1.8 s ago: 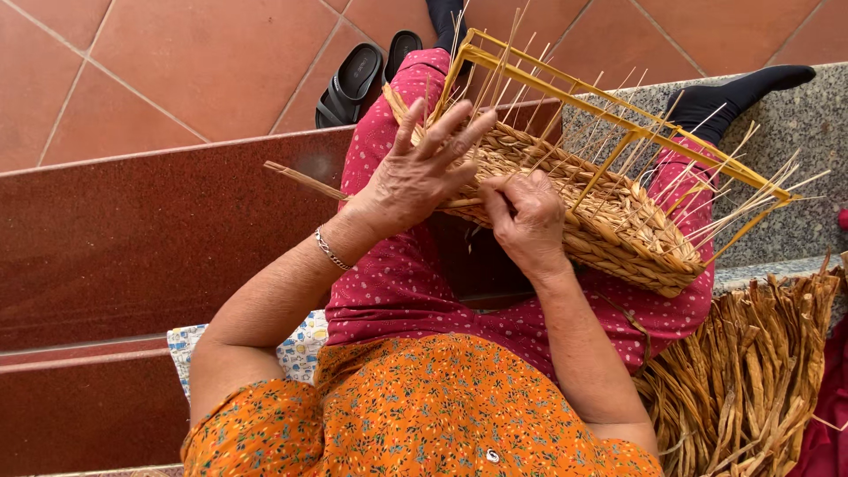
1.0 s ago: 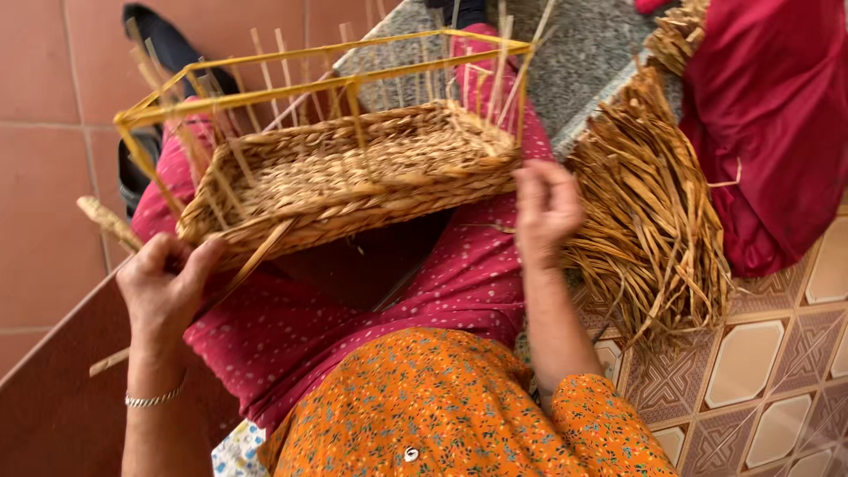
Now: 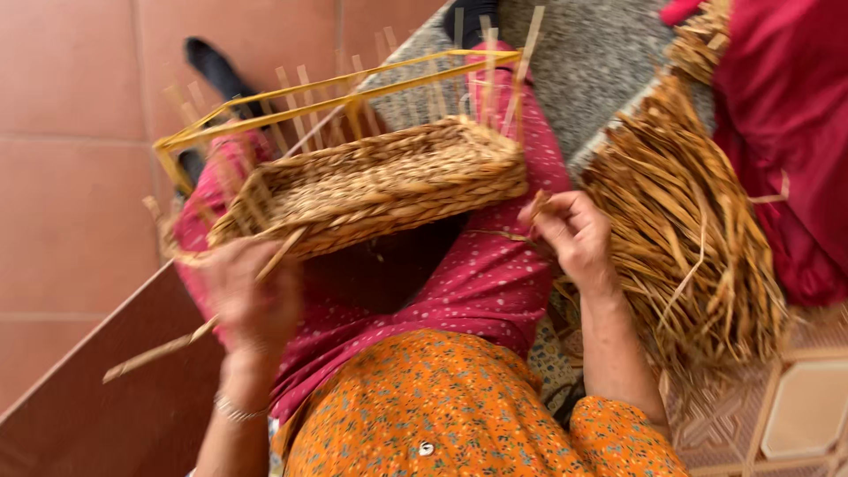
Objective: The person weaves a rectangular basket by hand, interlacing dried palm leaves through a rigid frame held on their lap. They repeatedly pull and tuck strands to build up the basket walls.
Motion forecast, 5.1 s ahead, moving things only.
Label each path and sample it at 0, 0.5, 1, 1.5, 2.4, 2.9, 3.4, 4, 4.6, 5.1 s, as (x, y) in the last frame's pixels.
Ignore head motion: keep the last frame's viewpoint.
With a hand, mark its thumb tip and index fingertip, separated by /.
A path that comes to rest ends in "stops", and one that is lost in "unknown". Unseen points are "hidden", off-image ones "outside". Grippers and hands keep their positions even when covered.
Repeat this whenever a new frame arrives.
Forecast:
woven basket with yellow frame: (364, 172) (342, 181) (338, 178) (322, 176) (333, 176) (316, 180) (348, 168) (322, 176) (330, 176) (320, 181)
dried palm leaf strand: (603, 252) (474, 264) (312, 265) (175, 266) (172, 289) (83, 335) (179, 174) (170, 206) (149, 284) (177, 275)
left hand: (285, 258)/(276, 250) (325, 260)/(325, 244) unknown
right hand: (539, 215)/(541, 209) (334, 271)/(336, 257) (302, 221)/(295, 202) (303, 234)/(297, 233) (294, 211)/(274, 214) (295, 235)/(271, 223) (290, 221)/(278, 216) (287, 221)/(277, 209) (283, 214)/(275, 195) (278, 247)/(250, 234)

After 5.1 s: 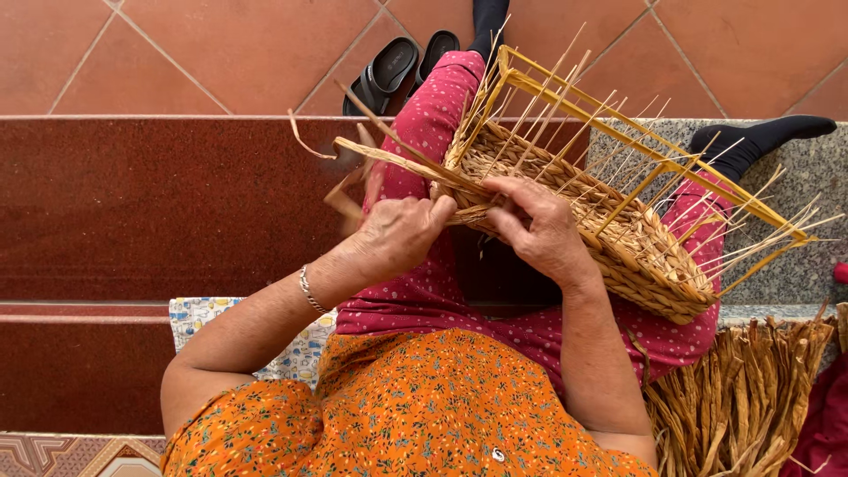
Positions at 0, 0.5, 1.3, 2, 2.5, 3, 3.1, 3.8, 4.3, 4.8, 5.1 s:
woven basket with yellow frame: (596, 205) (599, 213) (598, 202) (594, 203) (589, 201) (580, 203) (582, 202) (579, 210) (577, 208) (583, 212) (578, 221)
dried palm leaf strand: (391, 158) (457, 79) (399, 100) (352, 184) (381, 130) (430, 49) (449, 44) (613, 23) (432, 77) (398, 99) (362, 147)
left hand: (431, 216)/(430, 217) (475, 209)/(486, 192) (437, 132)/(455, 151) (436, 183)/(434, 175) (425, 226)/(418, 185) (455, 166)/(458, 146) (463, 162)/(465, 145) (463, 143)/(473, 116) (382, 114)/(390, 122) (304, 88)/(353, 126) (253, 114)/(323, 139)
right hand: (491, 211)/(485, 184) (495, 190)/(498, 177) (492, 182)/(493, 171) (481, 174)/(487, 188) (477, 168)/(470, 161) (462, 167)/(471, 154) (470, 167)/(487, 146) (457, 171)/(457, 161) (508, 214)/(507, 206) (511, 224)/(512, 217) (513, 227)/(511, 219)

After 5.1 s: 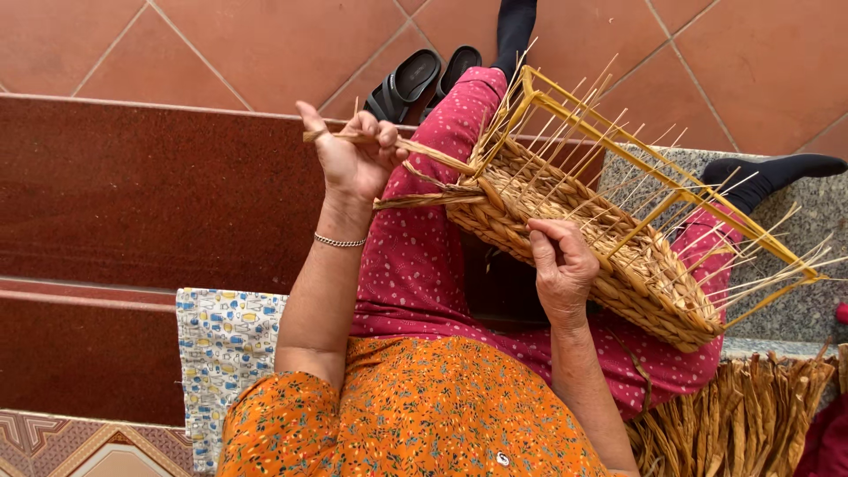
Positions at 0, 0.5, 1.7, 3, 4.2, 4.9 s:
dried palm leaf strand: (398, 142) (495, 337) (523, 306) (533, 307) (533, 307) (589, 334)
left hand: (294, 104)/(359, 133) (501, 308)/(512, 291) (469, 173)/(467, 170) (476, 161)/(481, 143) (490, 165)/(499, 149) (494, 201)/(510, 189)
right hand: (533, 230)/(533, 222) (482, 211)/(476, 220) (501, 205)/(511, 233) (511, 168)/(513, 170) (621, 316)/(633, 312) (555, 198)/(558, 192)

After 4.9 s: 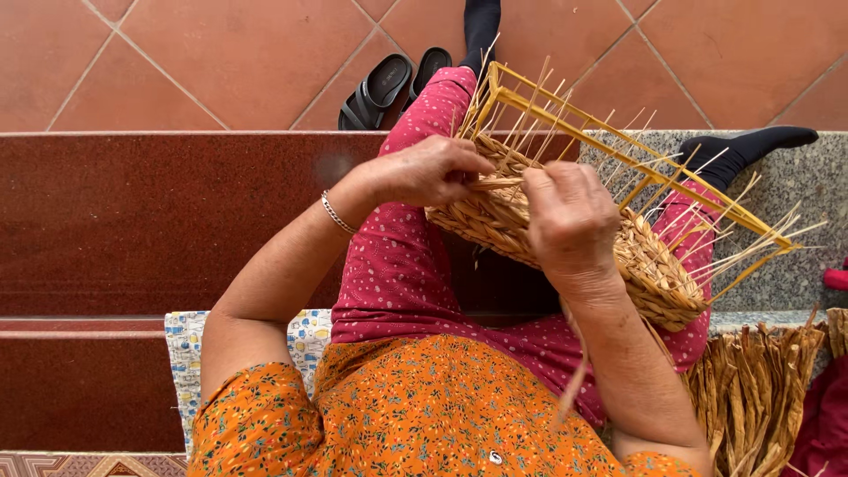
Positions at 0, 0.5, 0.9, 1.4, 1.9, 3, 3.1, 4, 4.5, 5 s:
dried palm leaf strand: (572, 311) (586, 277) hidden hidden hidden hidden hidden hidden hidden hidden
left hand: (471, 188)/(486, 175) (490, 171)/(487, 169) (468, 182)/(472, 178) (482, 169)/(483, 166) (488, 211)/(505, 188) (492, 168)/(515, 140) (495, 178)/(504, 166) (512, 209)/(520, 186) (520, 197)/(522, 190) (497, 185)/(500, 175)
right hand: (528, 179)/(531, 173) (530, 198)/(538, 194) (503, 201)/(521, 202) (491, 228)/(516, 200) (521, 203)/(521, 192) (524, 231)/(544, 229) (508, 236)/(534, 229) (537, 214)/(547, 214) (529, 236)/(546, 258) (698, 359)/(695, 357)

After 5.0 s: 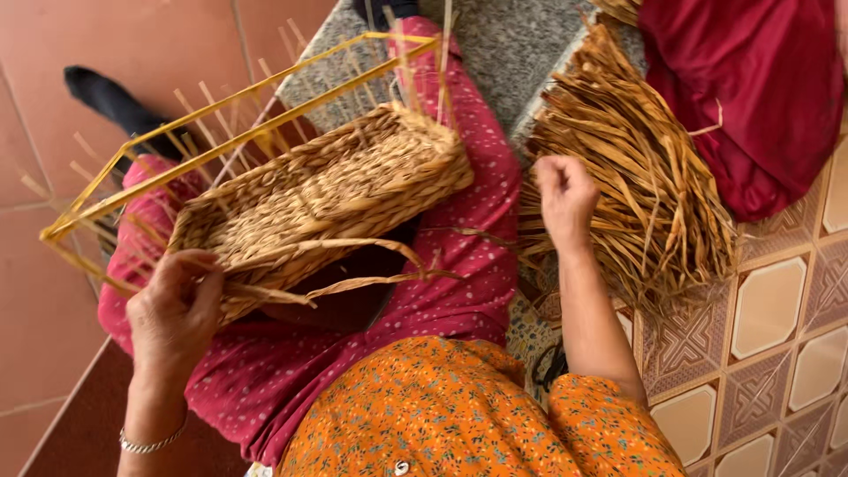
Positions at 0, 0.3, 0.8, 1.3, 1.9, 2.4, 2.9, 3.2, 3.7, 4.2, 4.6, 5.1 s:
woven basket with yellow frame: (305, 186) (294, 190) (313, 190) (295, 204) (297, 203) (290, 208) (293, 205) (284, 206) (292, 200) stops
dried palm leaf strand: hidden (612, 167) (506, 211) (409, 239) (416, 234) (406, 227) (393, 247) (415, 236) (427, 231) (432, 227) (438, 230) (413, 168)
left hand: (218, 271)/(212, 262) (213, 279)/(204, 270) (236, 270)/(229, 263) (251, 297)/(237, 293) (238, 245)/(225, 215) (264, 270)/(268, 238) (279, 253)/(260, 231) (266, 270)/(249, 264) (262, 265)/(248, 270) (265, 235)/(221, 206) (275, 236)/(279, 222) (302, 254)/(281, 240)
right hand: (536, 167)/(534, 167) (565, 121)/(567, 112) (393, 220)/(395, 212) (256, 263)/(269, 259) (272, 286)/(267, 265) (272, 250)/(260, 240) (294, 229)/(296, 226) (269, 249)/(268, 226) (288, 242)/(302, 229) (310, 261)/(313, 247) (343, 265)/(341, 252) (321, 200)/(323, 195)

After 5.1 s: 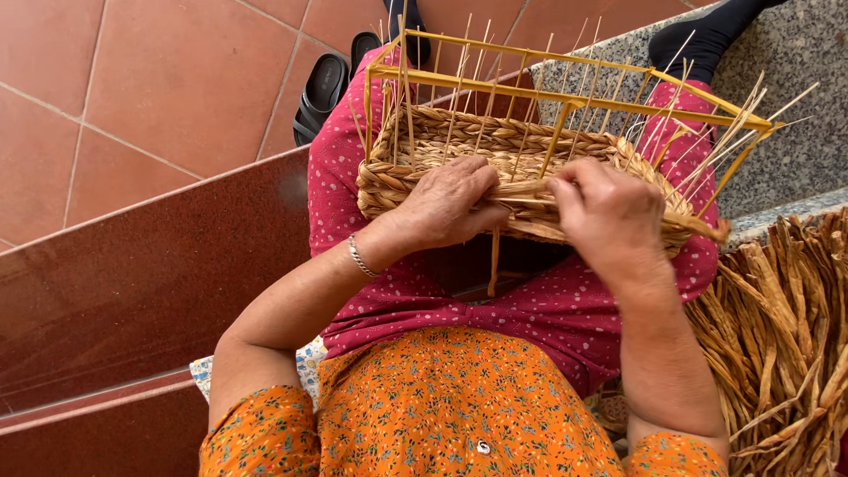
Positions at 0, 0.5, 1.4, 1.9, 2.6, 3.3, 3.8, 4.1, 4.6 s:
woven basket with yellow frame: (530, 166) (535, 166) (540, 164) (531, 165) (537, 162) (523, 167) (543, 162) (548, 157) (533, 156)
dried palm leaf strand: (669, 219) (651, 219) (667, 228) (682, 225) (663, 235) (574, 243) (596, 237) hidden hidden
dried palm leaf strand: hidden hidden hidden hidden hidden (759, 389) (803, 333) (710, 265) (654, 239)
left hand: (497, 213)/(490, 189) (476, 199)/(478, 193) (493, 204)/(515, 178) (514, 207)/(506, 189) (502, 176)/(498, 173) (492, 167)/(493, 150) (497, 183)/(501, 173) (490, 205)/(498, 198) (501, 198)/(500, 194)
right hand: (554, 183)/(560, 181) (509, 191)/(534, 189) (558, 197)/(559, 186) (563, 193)/(560, 193) (529, 207)/(560, 218) (712, 318)/(717, 324) (739, 247)/(742, 244) (545, 218)/(559, 208) (509, 189)/(524, 193)

